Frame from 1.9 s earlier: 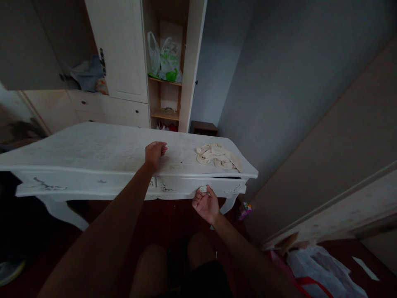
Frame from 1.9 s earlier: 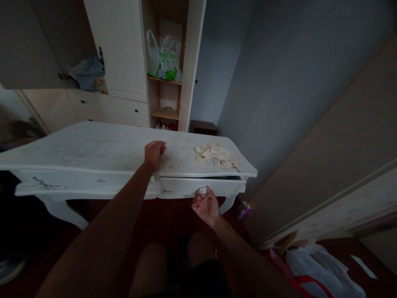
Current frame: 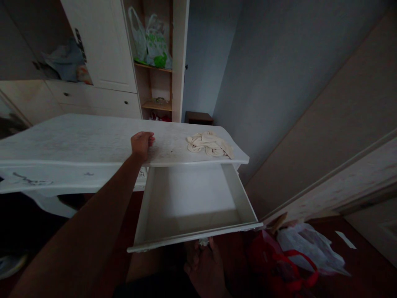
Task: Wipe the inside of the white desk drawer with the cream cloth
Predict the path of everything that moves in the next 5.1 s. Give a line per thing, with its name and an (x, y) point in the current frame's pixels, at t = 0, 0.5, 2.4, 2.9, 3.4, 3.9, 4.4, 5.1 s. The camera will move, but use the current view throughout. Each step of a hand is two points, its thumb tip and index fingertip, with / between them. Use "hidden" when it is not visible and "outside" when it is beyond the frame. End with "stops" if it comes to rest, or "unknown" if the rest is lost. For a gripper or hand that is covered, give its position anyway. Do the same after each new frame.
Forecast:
cream cloth: (210, 144) (210, 144) (189, 170) (164, 178) (167, 179) (191, 177) (213, 175) (223, 209)
left hand: (152, 134)/(152, 135) (152, 134)/(152, 135) (199, 181)/(207, 167) (177, 180)/(176, 171) (175, 169)/(172, 164) unknown
right hand: (207, 238)/(201, 246) (208, 241)/(199, 246) (204, 242)/(195, 247) (206, 243)/(199, 247) (205, 242)/(199, 246) (204, 243)/(198, 247) (204, 242)/(194, 249) (207, 239)/(194, 251)

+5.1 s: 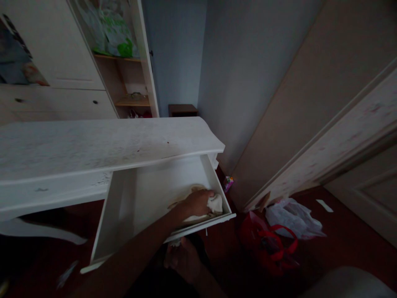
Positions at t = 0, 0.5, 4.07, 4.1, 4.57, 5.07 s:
white desk drawer: (163, 209) (171, 202) (168, 204) (167, 204) (166, 203) (174, 204)
cream cloth: (200, 203) hidden (200, 189) (201, 190) (196, 208) (139, 223)

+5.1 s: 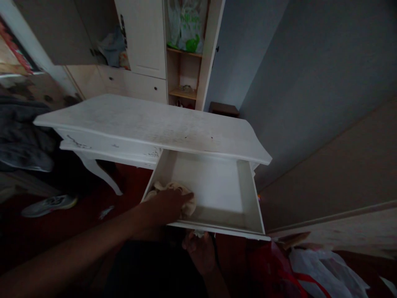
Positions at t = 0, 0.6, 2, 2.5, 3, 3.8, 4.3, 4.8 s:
white desk drawer: (203, 195) (204, 198) (197, 195) (188, 196) (186, 195) (190, 194) (202, 195) (203, 199)
cream cloth: (172, 199) (174, 164) (184, 168) (216, 169) (230, 172) (219, 206) (161, 193) (171, 167)
left hand: (177, 208)/(194, 195) (181, 169)/(188, 165) (196, 161)/(193, 157) (225, 160)/(218, 154) (240, 169)/(239, 158) (240, 232)/(251, 231) (156, 207)/(176, 208) (171, 167)/(185, 163)
right hand: (205, 231)/(194, 234) (204, 232)/(196, 233) (204, 229)/(191, 233) (202, 233)/(189, 226) (201, 233)/(188, 231) (202, 228)/(190, 232) (204, 233)/(197, 233) (204, 233)/(197, 231)

